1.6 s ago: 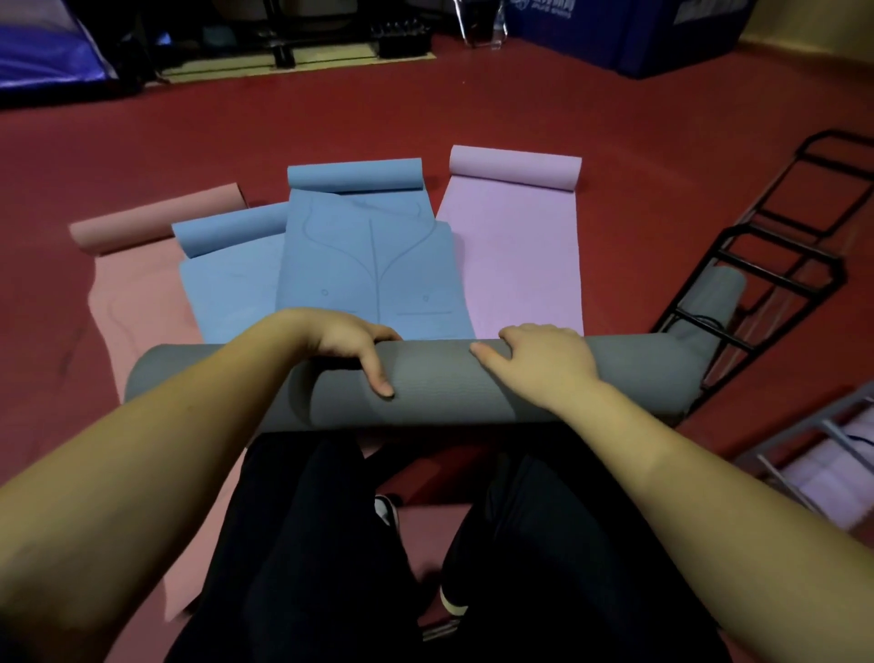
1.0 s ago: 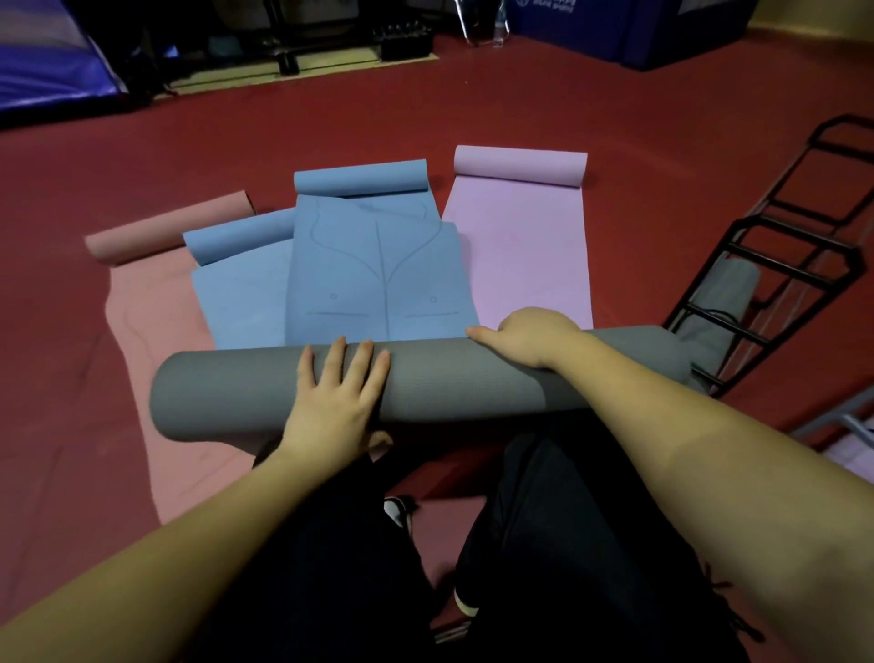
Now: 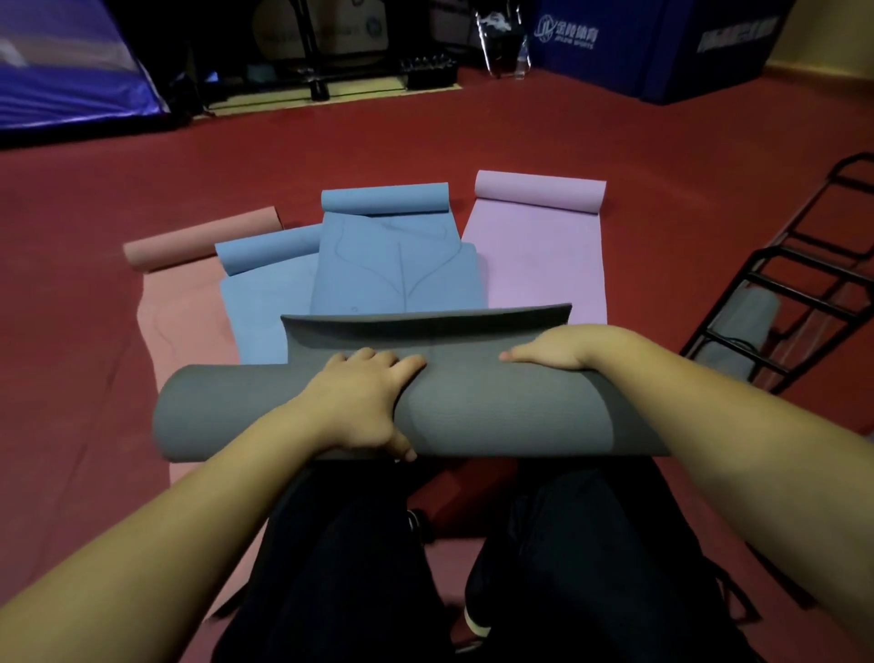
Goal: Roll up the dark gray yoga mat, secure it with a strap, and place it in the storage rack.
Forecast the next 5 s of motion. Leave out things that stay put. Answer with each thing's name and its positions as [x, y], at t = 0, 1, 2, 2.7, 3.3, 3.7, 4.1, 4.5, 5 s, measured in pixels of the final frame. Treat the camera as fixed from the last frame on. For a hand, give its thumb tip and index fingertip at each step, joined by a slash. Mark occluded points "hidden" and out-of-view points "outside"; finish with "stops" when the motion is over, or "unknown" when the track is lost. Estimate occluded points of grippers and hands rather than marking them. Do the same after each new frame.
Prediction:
left hand: [414, 457]/[424, 359] [427, 415]/[410, 353] [419, 468]/[428, 363] [420, 406]/[440, 361] [421, 435]/[408, 351] [435, 450]/[426, 348] [442, 466]/[434, 361] [454, 371]/[434, 349] [444, 420]/[411, 366]
right hand: [502, 352]/[517, 367] [490, 338]/[524, 366] [498, 357]/[514, 376] [493, 343]/[531, 366] [483, 332]/[514, 339] [492, 347]/[507, 363] [502, 344]/[513, 363] [487, 350]/[509, 360] [480, 333]/[503, 354]

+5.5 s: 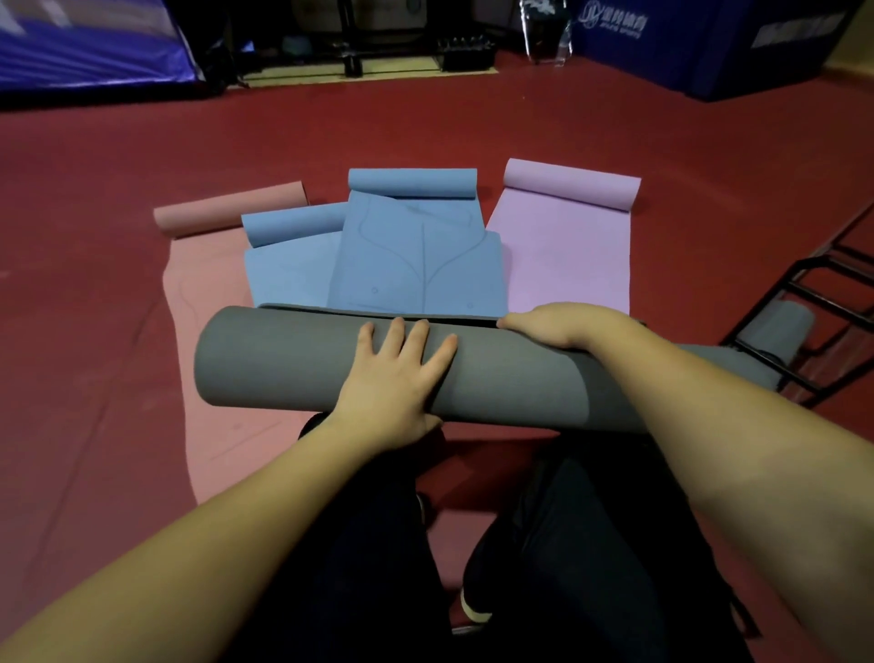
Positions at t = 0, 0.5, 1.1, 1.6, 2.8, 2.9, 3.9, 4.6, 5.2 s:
dark gray yoga mat: [485, 375] [485, 389] [487, 376] [478, 373] [440, 208] [460, 226] [474, 374] [481, 387] [493, 388]
left hand: [436, 426]/[438, 339] [446, 437]/[450, 338] [467, 356]/[446, 320] [454, 310]/[430, 332] [393, 231]/[442, 235] [398, 239]/[452, 246] [431, 279]/[448, 271] [462, 286]/[469, 287] [483, 308]/[479, 300]
right hand: [501, 319]/[509, 332] [517, 323]/[541, 328] [511, 305]/[514, 312] [483, 324]/[509, 335] [525, 243]/[505, 248] [526, 265]/[498, 277] [520, 270]/[498, 276] [515, 296]/[503, 298] [530, 306]/[517, 307]

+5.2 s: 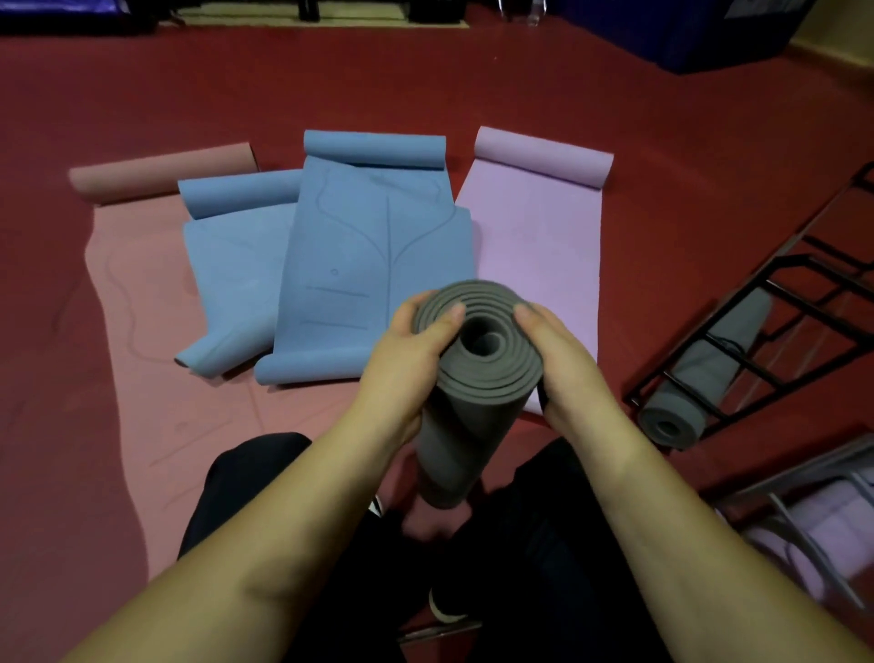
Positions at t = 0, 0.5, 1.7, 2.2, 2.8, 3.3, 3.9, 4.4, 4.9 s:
dark gray yoga mat: [467, 413] [497, 390] [685, 437] [688, 427] [634, 396] [536, 406] [478, 412] [467, 420] [473, 419]
black elastic strap: hidden hidden [678, 577] [679, 567] [698, 423] [612, 294] [529, 302] [485, 331] [479, 362]
left hand: [456, 321]/[451, 309] [529, 313]/[509, 275] [766, 416]/[760, 405] [762, 407]/[762, 396] [681, 350]/[696, 335] [566, 331]/[575, 302] [486, 323]/[484, 286] [478, 312]/[463, 287] [429, 309]/[447, 315]
right hand: [511, 318]/[494, 316] [554, 293]/[534, 299] [646, 582]/[652, 582] [663, 560]/[654, 563] [719, 433]/[720, 411] [623, 296]/[600, 278] [542, 316]/[546, 315] [494, 391]/[502, 373] [506, 385]/[516, 392]

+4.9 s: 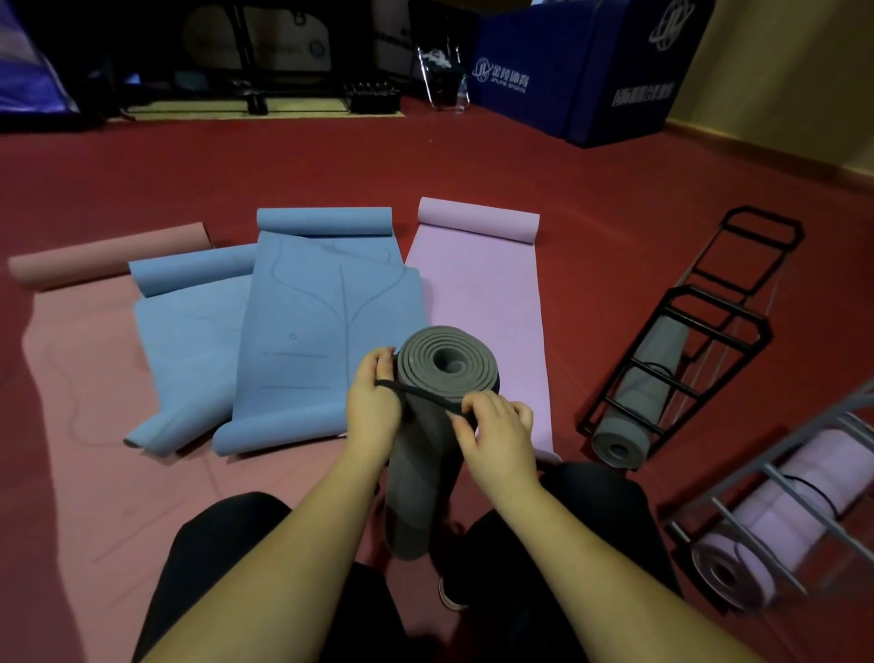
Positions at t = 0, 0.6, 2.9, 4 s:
dark gray yoga mat: [429, 448] [437, 453] [419, 434] [440, 417]
black elastic strap: [429, 396] [437, 435] [417, 476] [426, 469]
left hand: [382, 355]/[399, 359] [413, 396]/[425, 361] [362, 400]/[386, 407] [385, 396]/[418, 407]
right hand: [454, 414]/[463, 419] [506, 373]/[495, 359] [470, 410]/[449, 418] [467, 395]/[449, 398]

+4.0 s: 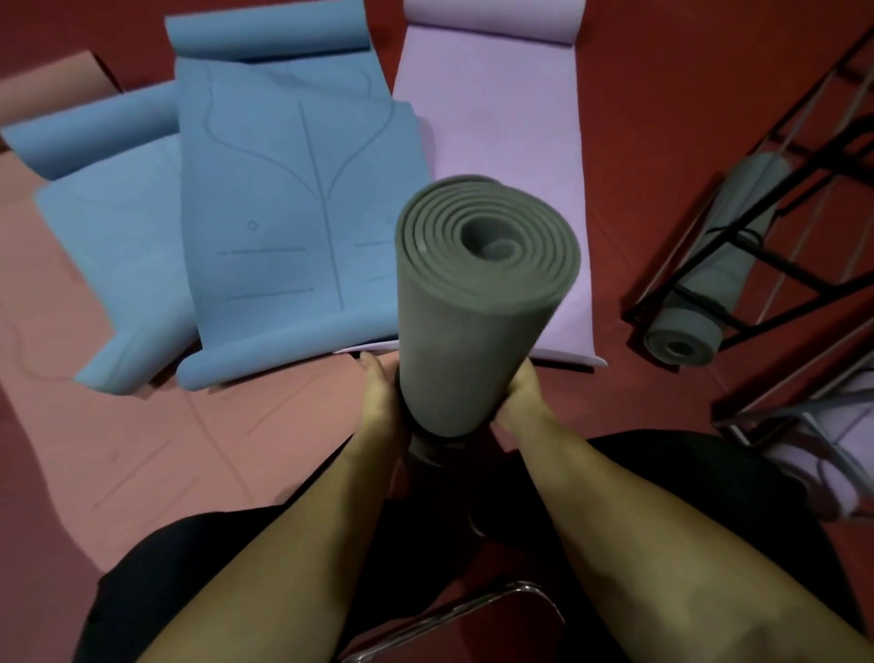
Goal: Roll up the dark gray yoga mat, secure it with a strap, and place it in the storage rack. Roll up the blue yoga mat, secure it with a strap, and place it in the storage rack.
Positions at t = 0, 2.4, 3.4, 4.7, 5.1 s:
dark gray yoga mat: [462, 362] [652, 441] [854, 422] outside outside
black elastic strap: [448, 439] [872, 479] outside outside outside
left hand: [379, 340]/[430, 347] [853, 446]/[797, 402] [823, 487]/[799, 456] outside/[863, 432] [767, 434]/[744, 439]
right hand: [500, 327]/[473, 334] [808, 490]/[760, 470] outside outside [850, 514]/[835, 514]

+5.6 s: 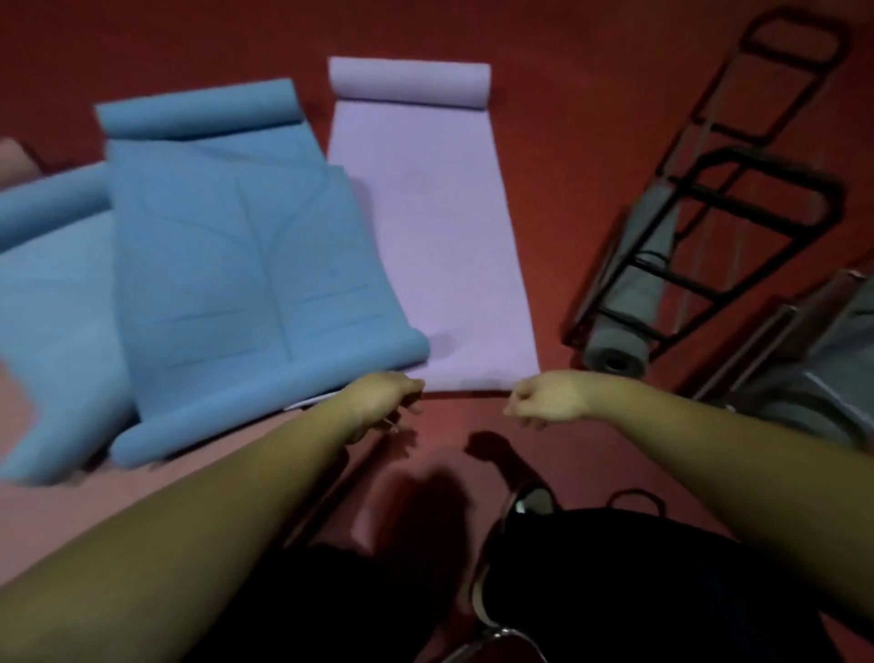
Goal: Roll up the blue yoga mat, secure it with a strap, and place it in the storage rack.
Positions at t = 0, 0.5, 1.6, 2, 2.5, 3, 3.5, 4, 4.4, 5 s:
blue yoga mat: [253, 267] [196, 258] [152, 237] [102, 297] [139, 423] [173, 434] [173, 450] [168, 439] [183, 418] [173, 453]
left hand: [413, 384]/[415, 400] [231, 396]/[228, 398] [192, 380]/[177, 398] [111, 421]/[98, 465] [115, 567]/[105, 617] [175, 603]/[154, 587] [234, 653]/outside [229, 619]/[167, 618] [167, 576]/[167, 543] [163, 628]/[155, 596]
right hand: [499, 407]/[508, 417] [362, 363]/[366, 359] [334, 352]/[348, 340] [336, 350]/[376, 370] [409, 458]/[436, 462] [400, 504]/[438, 515] [394, 497]/[433, 503] [427, 526]/[451, 491] [418, 461]/[440, 454] [431, 499]/[476, 524]

